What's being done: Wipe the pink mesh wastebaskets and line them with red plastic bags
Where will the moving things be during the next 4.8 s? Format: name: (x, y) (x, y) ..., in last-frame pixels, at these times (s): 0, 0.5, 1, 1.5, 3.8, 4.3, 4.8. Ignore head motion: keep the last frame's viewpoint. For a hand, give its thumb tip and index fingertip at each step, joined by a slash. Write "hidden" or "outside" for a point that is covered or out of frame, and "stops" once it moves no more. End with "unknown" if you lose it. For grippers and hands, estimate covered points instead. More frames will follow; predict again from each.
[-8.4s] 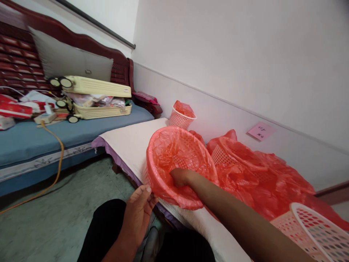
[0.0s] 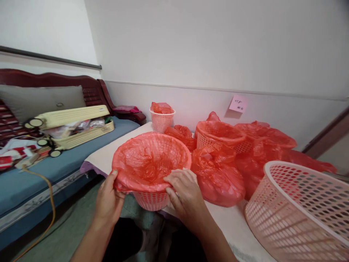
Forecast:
pink mesh wastebasket: (152, 173) (151, 169) (149, 170) (146, 174) (146, 186) (153, 187) (147, 181)
red plastic liner bag: (152, 161) (151, 164) (149, 165) (146, 172) (148, 186) (152, 184) (149, 167)
left hand: (120, 171)/(120, 173) (136, 188)/(137, 189) (131, 191)/(134, 196) (101, 184)/(105, 193) unknown
right hand: (170, 188)/(164, 180) (164, 187)/(160, 183) (162, 190)/(157, 186) (158, 203)/(153, 198) (161, 221)/(157, 221) (185, 210)/(180, 208) (189, 183)/(192, 168)

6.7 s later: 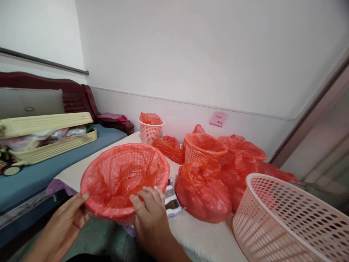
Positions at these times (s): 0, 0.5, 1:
pink mesh wastebasket: (127, 183) (131, 163) (134, 151)
red plastic liner bag: (126, 178) (129, 157) (131, 144)
right hand: (140, 212)/(131, 197) (158, 204)/(156, 189) (167, 202)/(165, 192)

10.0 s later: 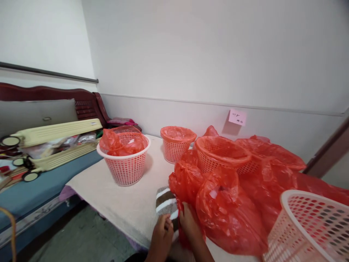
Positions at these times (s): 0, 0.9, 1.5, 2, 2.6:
pale pink mesh wastebasket: (125, 160) (126, 162) (127, 202) (135, 220) (137, 215)
red plastic bag with white tissue inside: (123, 142) (122, 144) (128, 182) (134, 195) (130, 208)
loose red plastic bag: (187, 189) (187, 191) (189, 197) (188, 184) (188, 184)
left hand: (172, 222)/(172, 218) (113, 154)/(115, 156) (89, 207)/(88, 197) (96, 225)/(93, 214) (98, 228)/(96, 212)

